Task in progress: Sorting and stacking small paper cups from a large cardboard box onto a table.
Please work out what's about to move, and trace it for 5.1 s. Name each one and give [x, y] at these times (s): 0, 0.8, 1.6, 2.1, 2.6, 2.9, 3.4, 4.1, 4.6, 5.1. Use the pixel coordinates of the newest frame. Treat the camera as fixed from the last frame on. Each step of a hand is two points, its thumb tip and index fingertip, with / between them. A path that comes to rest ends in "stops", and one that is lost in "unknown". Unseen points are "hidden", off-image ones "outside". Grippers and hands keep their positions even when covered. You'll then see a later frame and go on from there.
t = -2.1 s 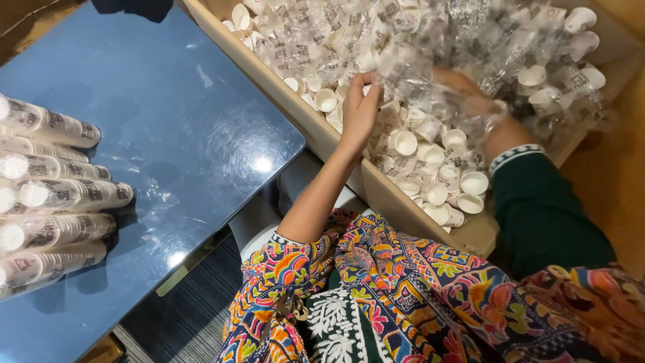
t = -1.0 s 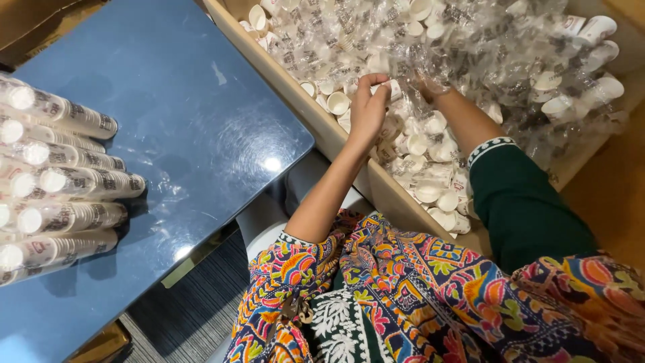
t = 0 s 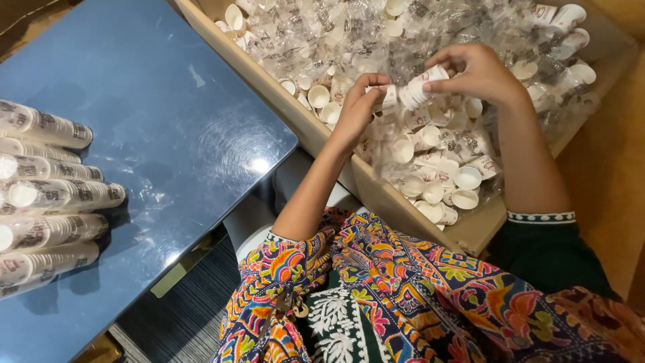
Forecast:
stack of white paper cups: [382, 96] [379, 83] [327, 74] [331, 79] [345, 83] [342, 84] [360, 92] [386, 108] [379, 84] [362, 80]
short stack of paper cups: [423, 87] [425, 56] hidden hidden hidden hidden hidden hidden hidden hidden
white paper cup with red print: hidden hidden hidden hidden hidden hidden hidden [380, 76] [400, 67] hidden
left hand: [380, 90]/[386, 82] [383, 82]/[381, 63] [314, 70]/[317, 59] [320, 74]/[325, 66] [337, 75]/[342, 71] [335, 77]/[340, 74] [355, 80]/[360, 80] [390, 95]/[390, 97] [374, 79]/[377, 72] [354, 75]/[357, 66]
right hand: [429, 91]/[430, 68] [423, 66]/[428, 39] [370, 129]/[372, 68] [333, 104]/[327, 95] [442, 8]/[446, 7] [429, 50]/[441, 17] [355, 99]/[353, 78] [383, 78]/[379, 53] [410, 66]/[408, 46] [385, 107]/[385, 99]

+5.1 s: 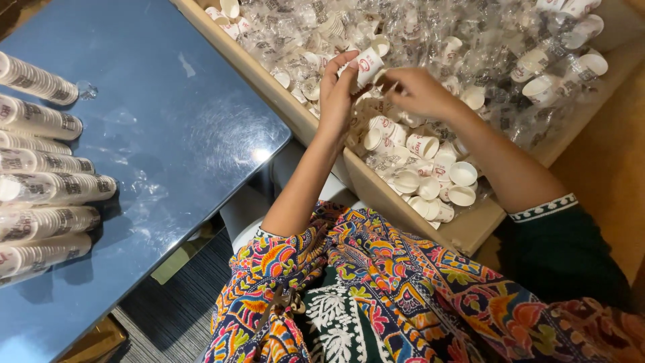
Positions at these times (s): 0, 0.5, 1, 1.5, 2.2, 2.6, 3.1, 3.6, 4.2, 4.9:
stack of white paper cups: [362, 69] [367, 74] [372, 77] [378, 75] [380, 80] [375, 79] [367, 74] [368, 77] [350, 68] [361, 76]
short stack of paper cups: hidden [400, 75] [423, 59] hidden hidden hidden hidden hidden hidden hidden
left hand: [353, 63]/[356, 54] [360, 68]/[365, 59] [368, 72]/[370, 62] [370, 70]/[372, 61] [376, 75]/[376, 65] [372, 72]/[369, 64] [373, 73]/[363, 60] [375, 77]/[368, 60] [355, 64]/[344, 48] [372, 73]/[367, 52]
right hand: [385, 96]/[385, 88] [398, 94]/[396, 61] [417, 71]/[423, 41] [393, 77]/[392, 56] [411, 71]/[419, 64] [403, 74]/[412, 67] [395, 90]/[388, 71] [399, 61]/[409, 66] [381, 109]/[364, 100] [407, 65]/[407, 63]

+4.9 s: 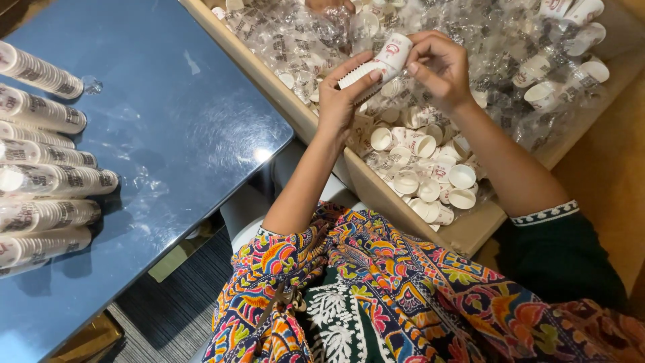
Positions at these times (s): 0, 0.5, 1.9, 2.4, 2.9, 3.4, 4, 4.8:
stack of white paper cups: [365, 79] [369, 77] [391, 75] [384, 84] [387, 91] [382, 85] [392, 89] [387, 75]
left hand: [376, 76]/[371, 56] [375, 76]/[370, 61] [384, 74]/[393, 68] [383, 76]/[388, 80] [391, 79]/[391, 92] [388, 75]/[392, 79] [393, 85]/[394, 90] [386, 67]/[391, 63]
right hand: [410, 68]/[411, 67] [406, 99]/[396, 97] [414, 62]/[423, 39] [415, 104]/[405, 99] [418, 57]/[421, 63] [395, 105]/[393, 102] [425, 51]/[422, 53] [394, 165]/[374, 147]

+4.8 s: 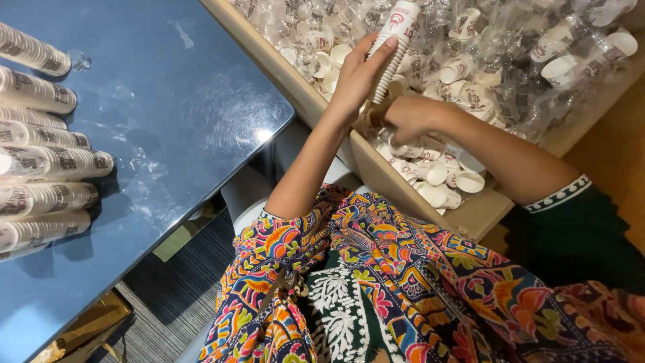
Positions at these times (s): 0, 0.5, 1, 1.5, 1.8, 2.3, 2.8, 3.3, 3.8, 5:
stack of white paper cups: [391, 50] [387, 48] [386, 47] [382, 48] [382, 49] [390, 53] [395, 71] [397, 70] [397, 67] [362, 41]
short stack of paper cups: hidden hidden hidden hidden hidden [424, 90] [449, 19] hidden hidden hidden
left hand: [390, 42]/[396, 37] [384, 39]/[393, 36] [386, 37]/[394, 33] [379, 36]/[389, 35] [380, 36]/[390, 37] [383, 42]/[395, 41] [395, 59]/[403, 62] [398, 60]/[404, 66] [397, 54]/[405, 59] [356, 34]/[365, 23]
right hand: [398, 148]/[377, 129] [394, 124]/[393, 112] [375, 131]/[376, 124] [390, 150]/[393, 153] [408, 157]/[402, 148] [432, 88]/[425, 59] [450, 28]/outside [447, 9]/[425, 12] [412, 84]/[420, 63] [419, 50]/[417, 45]

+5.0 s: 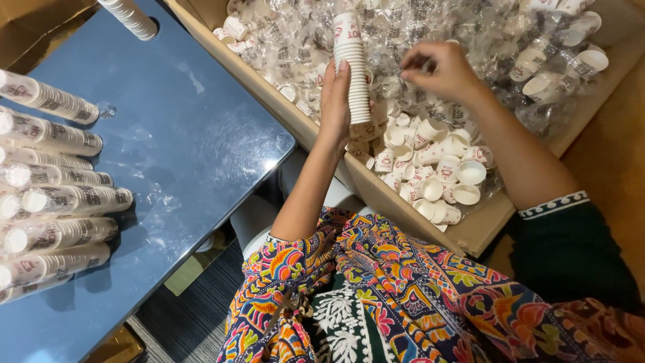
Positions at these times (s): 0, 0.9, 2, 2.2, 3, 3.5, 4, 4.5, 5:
stack of white paper cups: [352, 69] [392, 94] [370, 75] [373, 76] [382, 89] [383, 88] [356, 70] [362, 76] [360, 70]
clear printed plastic sleeve: hidden hidden [427, 44] [421, 53] [435, 40] [437, 41] [461, 24] [439, 27] [431, 22]
left hand: [346, 63]/[354, 53] [391, 88]/[395, 74] [359, 71]/[379, 69] [360, 72]/[380, 72] [369, 82]/[383, 95] [372, 82]/[386, 92] [336, 68]/[358, 71] [342, 77]/[366, 81] [339, 71]/[365, 78]
right hand: [407, 73]/[404, 69] [423, 48]/[417, 47] [433, 26]/[441, 31] [422, 34]/[439, 30] [450, 4]/[452, 17] [437, 25]/[447, 11] outside outside outside

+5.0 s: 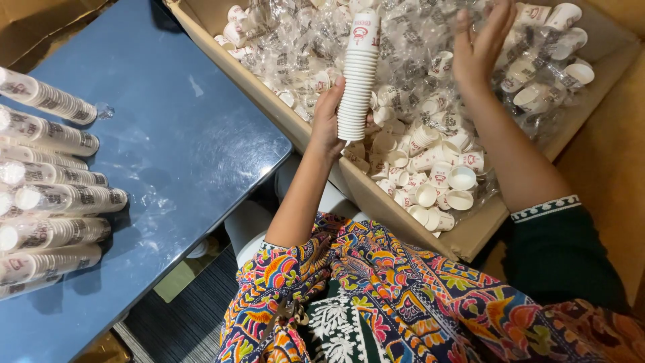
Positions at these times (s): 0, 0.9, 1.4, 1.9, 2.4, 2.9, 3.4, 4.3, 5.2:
stack of white paper cups: [359, 76] [380, 90] [385, 95] [382, 96] [374, 95] [367, 84] [366, 80] [358, 55] [372, 94]
clear printed plastic sleeve: [428, 30] [420, 32] [424, 29] [416, 31] [398, 38] [377, 38] [372, 46] [359, 41] [372, 94]
left hand: [338, 76]/[363, 83] [365, 84]/[381, 91] [377, 92]/[386, 105] [375, 92]/[378, 108] [373, 92]/[355, 72] [372, 90]/[355, 59] [372, 91]/[355, 71] [354, 80]/[337, 51] [366, 92]/[355, 86]
right hand: [470, 8]/outside [413, 52]/[414, 49] [423, 40]/[435, 40] [420, 40]/[426, 32] [403, 58]/[403, 54] [385, 75]/[389, 71] [399, 75]/[390, 72] [367, 112]/[376, 56] [379, 88]/[392, 87]

